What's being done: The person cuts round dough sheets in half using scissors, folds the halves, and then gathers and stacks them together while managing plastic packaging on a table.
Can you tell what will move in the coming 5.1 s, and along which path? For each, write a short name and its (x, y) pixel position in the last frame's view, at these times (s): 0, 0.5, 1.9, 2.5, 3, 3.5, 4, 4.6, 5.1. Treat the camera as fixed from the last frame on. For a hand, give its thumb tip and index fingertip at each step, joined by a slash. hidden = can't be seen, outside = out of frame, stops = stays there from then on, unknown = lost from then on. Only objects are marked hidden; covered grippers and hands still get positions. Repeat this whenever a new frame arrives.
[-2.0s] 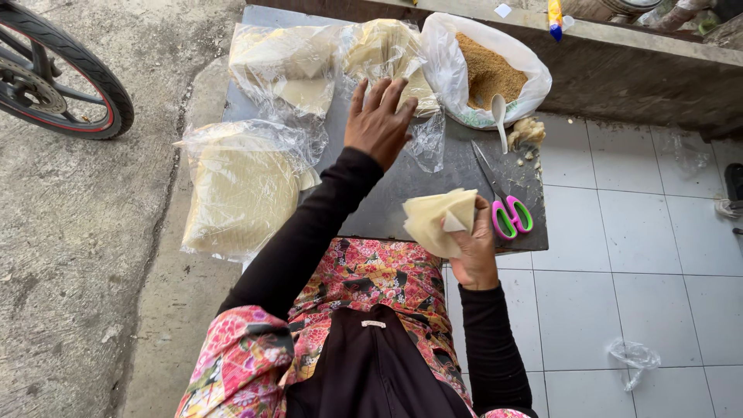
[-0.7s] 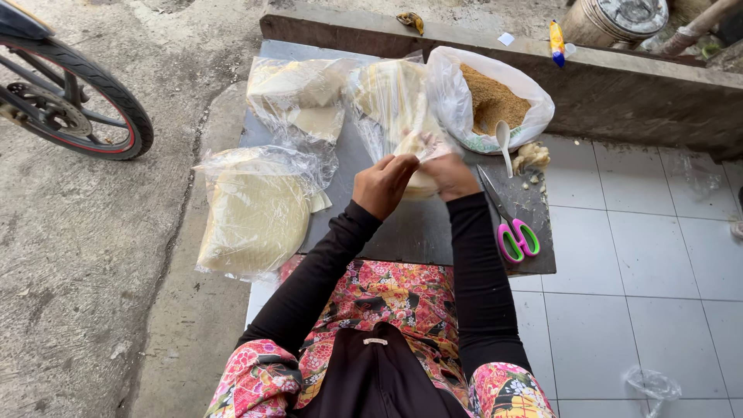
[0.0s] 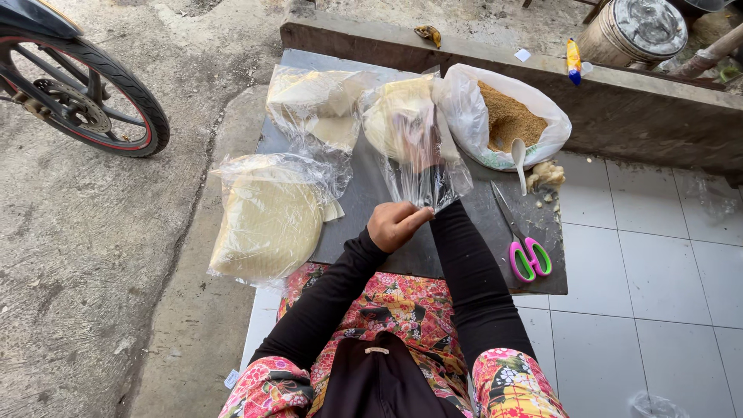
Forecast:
stack of triangular dough pieces: (395, 121) (395, 127) (389, 146) stops
clear plastic bag of dough triangles: (414, 137) (414, 138) (411, 154) stops
clear plastic wrapper bag: (272, 216) (272, 216) (272, 216) (270, 199) (310, 234) (309, 230) (304, 232) (340, 268) (362, 292)
thick stack of round dough sheets: (268, 224) (268, 224) (268, 224) (269, 209) (308, 244) (310, 240) (306, 244) (328, 271) (357, 289)
left hand: (424, 218)/(431, 208) (424, 218)/(435, 208) (330, 313)/(321, 251) (266, 248)/(265, 236) (326, 300)/(322, 281) (287, 277)/(283, 271) (293, 259)/(285, 247) (297, 278)/(299, 236) (322, 282)/(327, 250)
right hand: (405, 141)/(410, 115) (407, 152)/(415, 124) (410, 273)/(410, 263) (349, 259)/(347, 250) (373, 204)/(382, 188) (338, 189)/(343, 185) (337, 192)/(340, 183) (387, 279)/(383, 245) (388, 290)/(389, 257)

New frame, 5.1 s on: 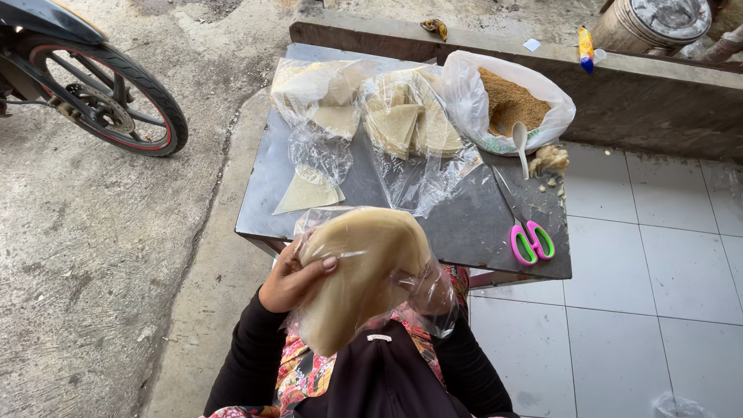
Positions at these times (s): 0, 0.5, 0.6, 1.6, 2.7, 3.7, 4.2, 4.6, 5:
clear plastic wrapper bag: (366, 274) (352, 241) (334, 234) (346, 186) (339, 191) stops
thick stack of round dough sheets: (360, 269) (415, 255) (435, 262) (431, 281) (303, 183) stops
thin stack of dough sheets: hidden hidden hidden hidden hidden hidden (290, 181) (304, 186) (401, 220)
left hand: (326, 264)/(332, 234) (277, 224)/(298, 221) (263, 216)/(283, 214) (290, 182)/(275, 165) (337, 216)/(319, 193) (339, 214)/(328, 209) (315, 204)/(310, 203) (366, 261)/(360, 248) (371, 263)/(366, 253)
right hand: (391, 273)/(393, 242) (456, 282)/(458, 263) (479, 289)/(487, 265) (454, 286)/(451, 258) (372, 175)/(362, 167) (363, 190)/(362, 163) (353, 191)/(349, 182) (336, 182)/(337, 159) (433, 227)/(433, 206)

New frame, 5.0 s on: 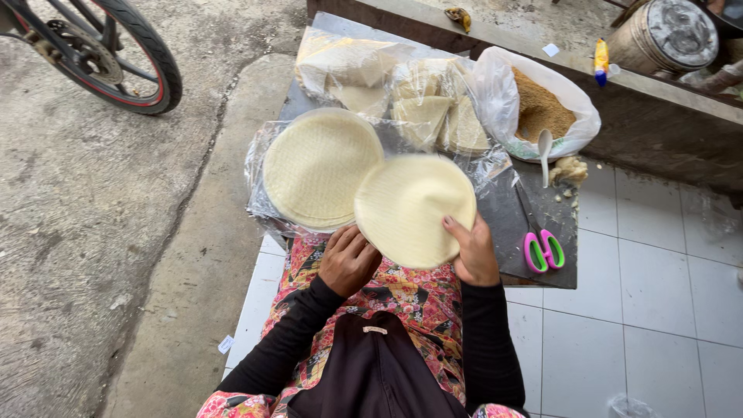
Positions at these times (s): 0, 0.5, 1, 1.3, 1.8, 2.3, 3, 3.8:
thin stack of dough sheets: (414, 210) (450, 256) (474, 248) (448, 223) (441, 231) stops
pink and green scissors: (535, 231) (535, 231) (535, 231) (535, 231) (535, 231) (529, 220) (523, 262) (467, 338)
left hand: (381, 250)/(377, 240) (414, 273)/(418, 255) (451, 241)/(451, 225) (425, 192)/(419, 161) (411, 261)/(415, 261) (422, 259)/(423, 256) (422, 261)/(426, 257) (426, 272)/(427, 264)
right hand: (446, 220)/(448, 198) (480, 274)/(479, 257) (492, 286)/(498, 262) (454, 266)/(460, 250) (463, 280)/(465, 259) (532, 244)/(533, 225) (521, 291)/(537, 279) (467, 372)/(444, 336)

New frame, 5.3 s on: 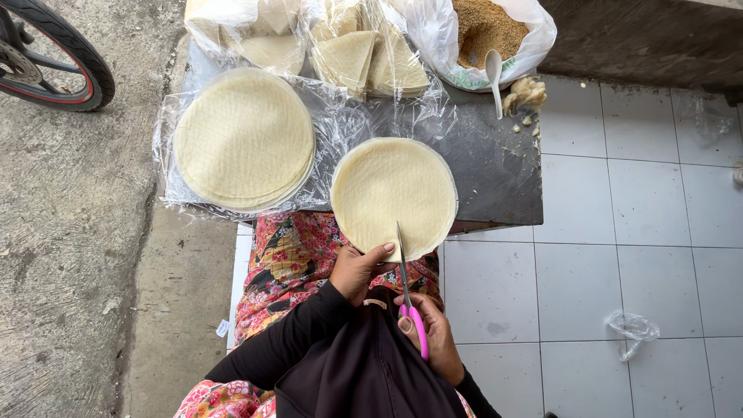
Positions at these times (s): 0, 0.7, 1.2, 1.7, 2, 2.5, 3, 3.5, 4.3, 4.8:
pink and green scissors: (406, 298) (404, 285) (406, 274) (404, 269) (408, 266) (405, 250) (407, 238) (404, 238) (406, 222) (406, 219)
left hand: (388, 246)/(390, 237) (391, 247)/(393, 239) (379, 228)/(380, 219) (380, 230)/(381, 220) (381, 230)/(382, 221) (382, 232)/(384, 223) (385, 237)/(387, 227) (385, 238)/(387, 229) (385, 238)/(387, 224) (382, 234)/(391, 229)
right hand: (398, 315)/(397, 302) (399, 296)/(393, 286) (401, 290)/(396, 277) (396, 285)/(393, 275) (406, 280)/(399, 266) (399, 265)/(393, 256) (406, 249)/(396, 237) (396, 248)/(394, 242) (405, 232)/(397, 224) (409, 227)/(398, 225)

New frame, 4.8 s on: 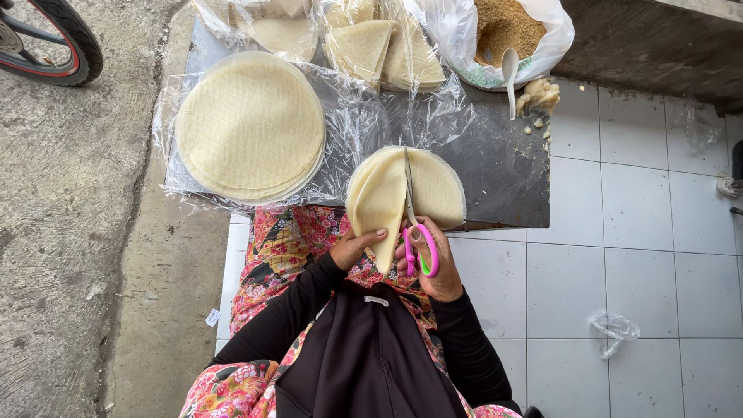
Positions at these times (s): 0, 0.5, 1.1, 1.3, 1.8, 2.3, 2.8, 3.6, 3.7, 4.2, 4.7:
thin stack of dough sheets: (406, 197) (407, 198) (406, 197) (406, 201) (406, 201) (402, 210) (403, 207) (406, 201) (407, 201) (417, 239) (421, 201)
half-moon dough sheets: hidden hidden hidden hidden hidden (376, 209) (378, 206) (379, 205) (380, 205) (402, 185) (429, 303)
pink and green scissors: (413, 221) (415, 221) (411, 224) (415, 220) (413, 213) (513, 173) (506, 157) stops
left hand: (383, 232)/(391, 227) (384, 237)/(394, 232) (383, 236)/(394, 230) (383, 239)/(394, 229) (384, 238)/(394, 233) (378, 236)/(387, 229) (376, 231)/(392, 229) (379, 234)/(398, 232) (379, 234)/(397, 232) (400, 265)/(385, 214) (393, 250)/(395, 230)
right hand: (415, 228)/(401, 225) (416, 228)/(403, 223) (408, 233)/(402, 225) (416, 226)/(404, 219) (406, 222)/(402, 219) (502, 186)/(526, 169) (512, 170)/(521, 150) (389, 252)/(423, 228) (389, 250)/(416, 231) (426, 192)/(437, 182) (450, 255)/(440, 235)

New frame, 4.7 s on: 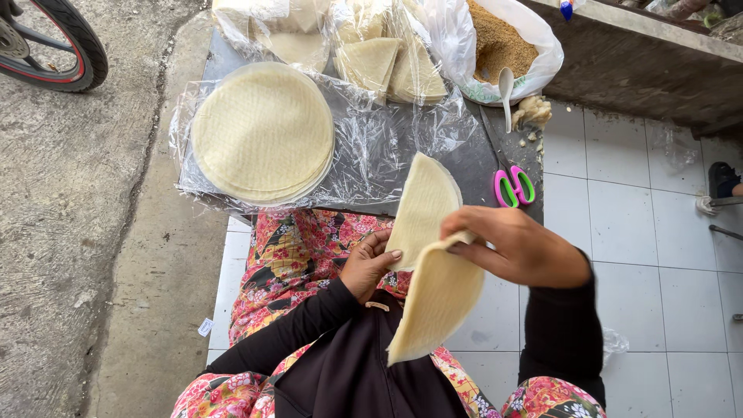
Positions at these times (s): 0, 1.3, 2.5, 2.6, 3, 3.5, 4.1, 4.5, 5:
thin stack of dough sheets: (424, 207) (424, 217) (389, 188) (387, 191) (384, 193) (382, 192) (385, 196) (386, 198) (385, 202)
half-moon dough sheets: (439, 296) (424, 214) (388, 186) (386, 189) (383, 190) (380, 190) (384, 194) (385, 196) (384, 200)
pink and green scissors: (504, 170) (504, 170) (504, 170) (504, 170) (507, 170) (502, 178) (453, 308) (414, 296) (402, 269)
left hand: (396, 253)/(399, 234) (396, 246)/(399, 243) (354, 209)/(315, 177) (355, 216)/(313, 186) (355, 229)/(328, 214) (355, 220)/(354, 214) (367, 228)/(366, 218) (370, 225)/(369, 218) (372, 231)/(372, 225)
right hand: (458, 250)/(450, 232) (428, 182)/(441, 169) (438, 154)/(463, 130) (475, 172)/(498, 156) (515, 208)/(530, 196) (503, 199)/(515, 187) (460, 338)/(454, 304) (424, 323)/(408, 301) (410, 305)/(387, 274)

